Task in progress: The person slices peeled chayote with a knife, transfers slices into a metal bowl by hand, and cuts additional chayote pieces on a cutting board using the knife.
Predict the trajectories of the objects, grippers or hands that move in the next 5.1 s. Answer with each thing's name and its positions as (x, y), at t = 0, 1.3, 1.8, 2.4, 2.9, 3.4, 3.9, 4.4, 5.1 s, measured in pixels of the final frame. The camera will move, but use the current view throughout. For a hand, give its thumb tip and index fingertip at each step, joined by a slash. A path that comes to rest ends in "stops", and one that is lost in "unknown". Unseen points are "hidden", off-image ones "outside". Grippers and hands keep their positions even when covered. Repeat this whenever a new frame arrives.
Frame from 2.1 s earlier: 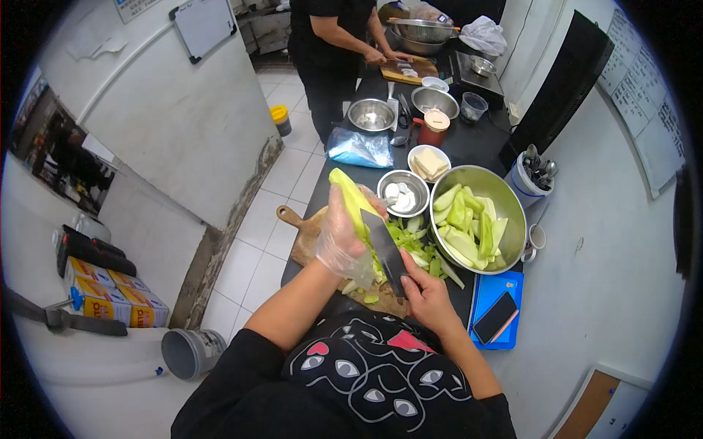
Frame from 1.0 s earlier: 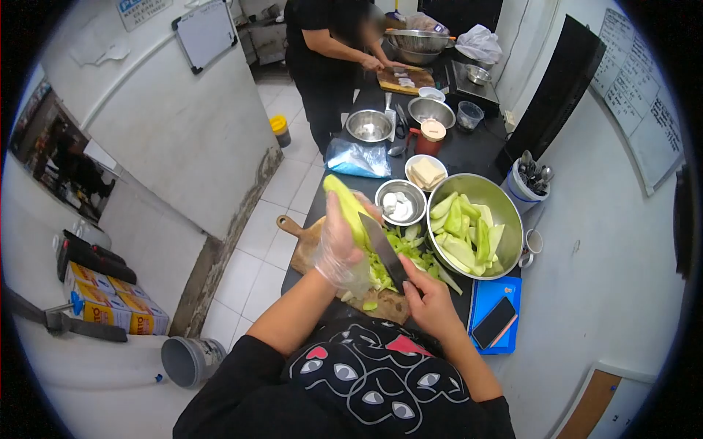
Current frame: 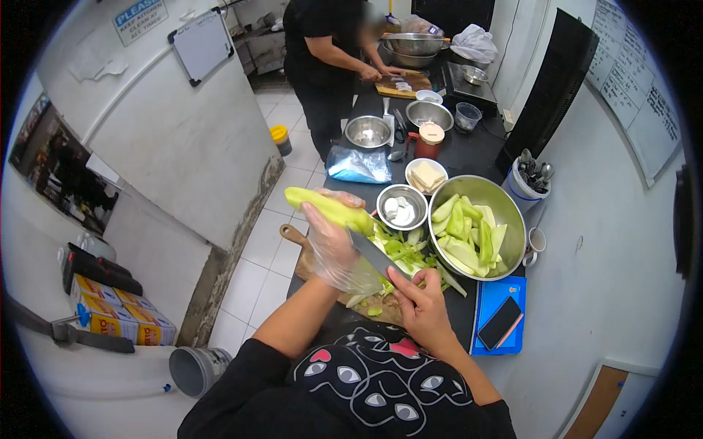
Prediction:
kitchen knife: (379, 260) (384, 254) (420, 231) (427, 238) (410, 217) (380, 258) (381, 255) (375, 262) (369, 272)
long peeled chayote piece: (331, 210) (345, 214) (356, 217) (410, 266) (382, 263) (365, 242) (356, 251) (359, 284) (358, 298)
left hand: (301, 202)/(332, 197) (312, 200)/(351, 197) (330, 207)/(357, 197) (396, 287)/(411, 252) (387, 256)/(390, 245) (377, 242)/(378, 230) (363, 246)/(362, 234) (366, 257)/(373, 264) (363, 280)/(367, 294)
right hand: (397, 296)/(391, 271) (400, 291)/(395, 269) (416, 255)/(414, 240) (428, 251)/(414, 231) (413, 249)/(414, 233) (397, 287)/(400, 266) (397, 284)/(400, 266) (389, 288)/(391, 275) (379, 285)/(383, 284)

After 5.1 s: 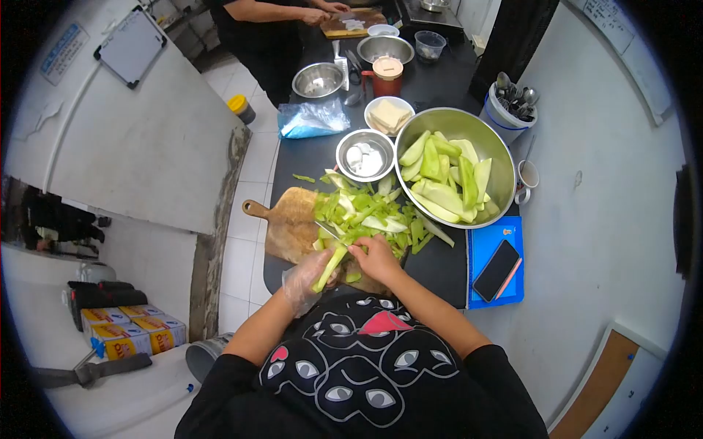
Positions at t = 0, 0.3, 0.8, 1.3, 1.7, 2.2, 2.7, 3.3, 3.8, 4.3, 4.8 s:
kitchen knife: (336, 237) (333, 238) (353, 225) (364, 218) (341, 219) (350, 225) (355, 229) (356, 197) (339, 208) (329, 228) (319, 225)
long peeled chayote piece: (330, 268) (326, 269) (326, 268) (319, 283) (317, 253) (307, 254) (336, 267) (343, 242) (327, 243) (321, 249) (327, 246)
left hand: (331, 247)/(338, 262) (328, 249)/(335, 265) (331, 266)/(338, 260) (319, 287)/(329, 265) (321, 244)/(321, 241) (301, 239)/(316, 259) (333, 258)/(345, 264) (326, 228)/(349, 214) (320, 233)/(342, 229) (318, 243)/(336, 224) (325, 262)/(338, 243)
right hand: (349, 251)/(355, 247) (346, 250)/(351, 242) (363, 224)/(357, 233) (376, 218)/(371, 229) (363, 240)/(366, 240) (364, 245)/(359, 238) (364, 242)/(365, 245) (351, 236)/(362, 208) (365, 244)/(366, 219) (362, 257)/(358, 231) (345, 250)/(354, 217)

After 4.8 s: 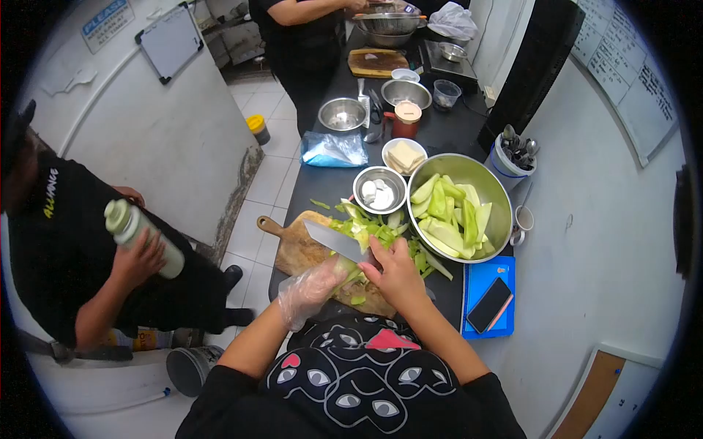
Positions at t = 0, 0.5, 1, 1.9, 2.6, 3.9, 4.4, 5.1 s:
kitchen knife: (342, 244) (354, 229) (351, 248) (357, 231) (367, 233) (370, 258) (372, 260) (377, 267)
long peeled chayote piece: (346, 263) (351, 259) (346, 265) (355, 261) (348, 256) (359, 247) (444, 197) (461, 206)
left hand: (345, 276)/(355, 262) (353, 274)/(357, 251) (351, 274)/(354, 253) (347, 285)/(354, 253) (344, 275)/(348, 249) (358, 262)/(361, 252) (454, 204)/(450, 186) (453, 231)/(444, 221)
right hand: (363, 268)/(374, 240) (365, 253)/(373, 239) (368, 274)/(379, 245) (367, 253)/(375, 241) (376, 250)/(382, 233) (369, 265)/(369, 259) (379, 271)/(384, 274) (380, 273)/(381, 272)

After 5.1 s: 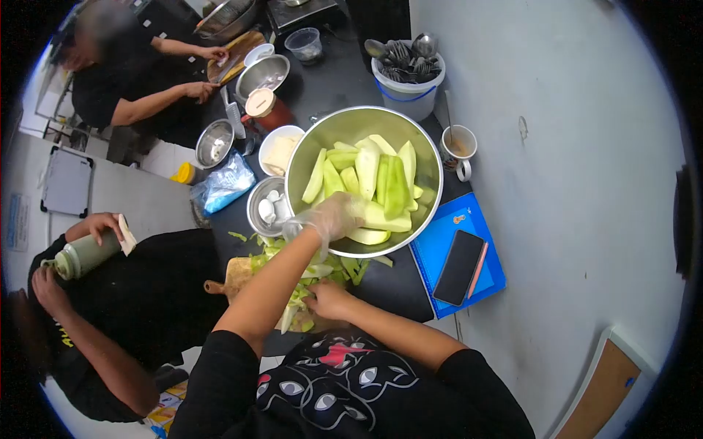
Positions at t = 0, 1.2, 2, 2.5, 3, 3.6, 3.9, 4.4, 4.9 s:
kitchen knife: (299, 294) (296, 279) (300, 280) (302, 278) (310, 283) (224, 291) (216, 303) (206, 328) (227, 326)
wide peeled chayote piece: hidden (330, 186) (343, 187) (340, 191) (230, 252) (213, 317) (223, 304) (238, 327) (245, 339)
left hand: (359, 217)/(348, 207) (329, 186)/(331, 178) (351, 176)/(352, 174) (336, 192)/(331, 188) (221, 266)/(238, 247) (237, 343)/(219, 322) (238, 319)/(224, 299) (228, 319)/(228, 303) (243, 331)/(247, 317)
right hand: (302, 301)/(309, 293) (305, 296)/(313, 292) (307, 299)/(311, 290) (308, 298)/(315, 291) (315, 304)/(316, 297) (240, 333)/(236, 309) (241, 338)/(231, 317) (241, 348)/(227, 328) (252, 345)/(251, 318)

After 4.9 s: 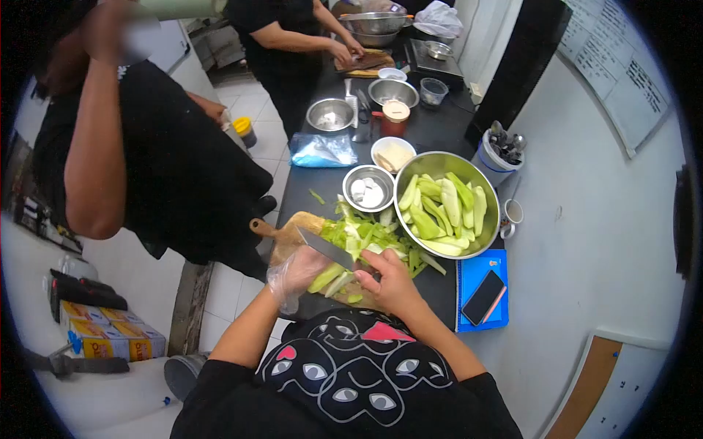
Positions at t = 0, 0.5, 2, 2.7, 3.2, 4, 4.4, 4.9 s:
kitchen knife: (332, 251) (367, 242) (373, 201) (335, 246) (346, 238) (333, 246) (334, 238) (336, 231)
wide peeled chayote piece: (326, 277) (315, 239) (353, 220) (318, 205) (327, 198) (339, 207) (351, 214) (353, 210)
left hand: (334, 266)/(341, 256) (302, 228)/(321, 233) (318, 197)/(364, 193) (290, 184)/(323, 183) (299, 178)/(328, 172) (315, 187)/(343, 192) (328, 200)/(355, 203) (324, 194)/(360, 191)
right hand: (355, 277)/(363, 253) (373, 265)/(377, 265) (358, 243)/(368, 221) (359, 282)/(366, 247) (368, 269)/(382, 238) (356, 275)/(367, 230) (352, 272)/(366, 222) (353, 265)/(369, 218)

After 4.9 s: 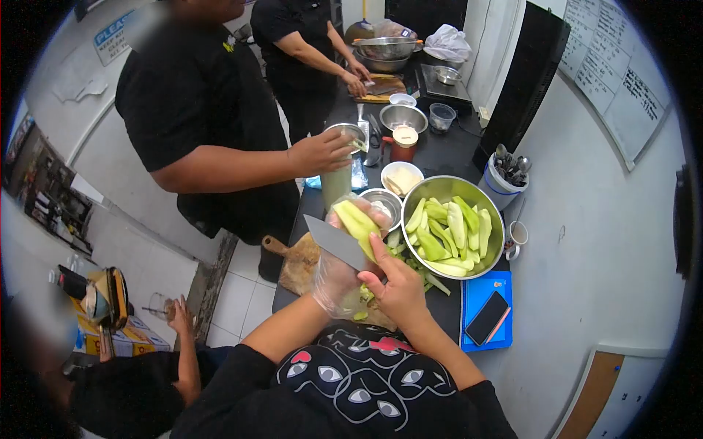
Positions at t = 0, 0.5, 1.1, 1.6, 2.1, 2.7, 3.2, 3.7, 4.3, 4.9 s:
kitchen knife: (343, 247) (343, 242) (349, 247) (350, 247) (376, 242) (359, 251) (356, 254) (367, 239) (364, 250) (366, 252)
left hand: (332, 212)/(365, 211) (333, 220)/(358, 219) (356, 227)/(371, 219) (369, 235)/(374, 227) (334, 215)/(374, 222) (337, 207)/(366, 216) (327, 206)/(360, 214) (346, 212)/(373, 218) (336, 209)/(369, 216) (343, 212)/(371, 220)
right hand: (357, 278)/(373, 235) (357, 277)/(373, 231) (361, 280)/(384, 233) (364, 279)/(380, 239) (379, 263)/(375, 251) (370, 280)/(385, 243) (365, 282)/(383, 242) (376, 271)/(388, 239) (376, 278)/(391, 245) (377, 277)/(386, 257)

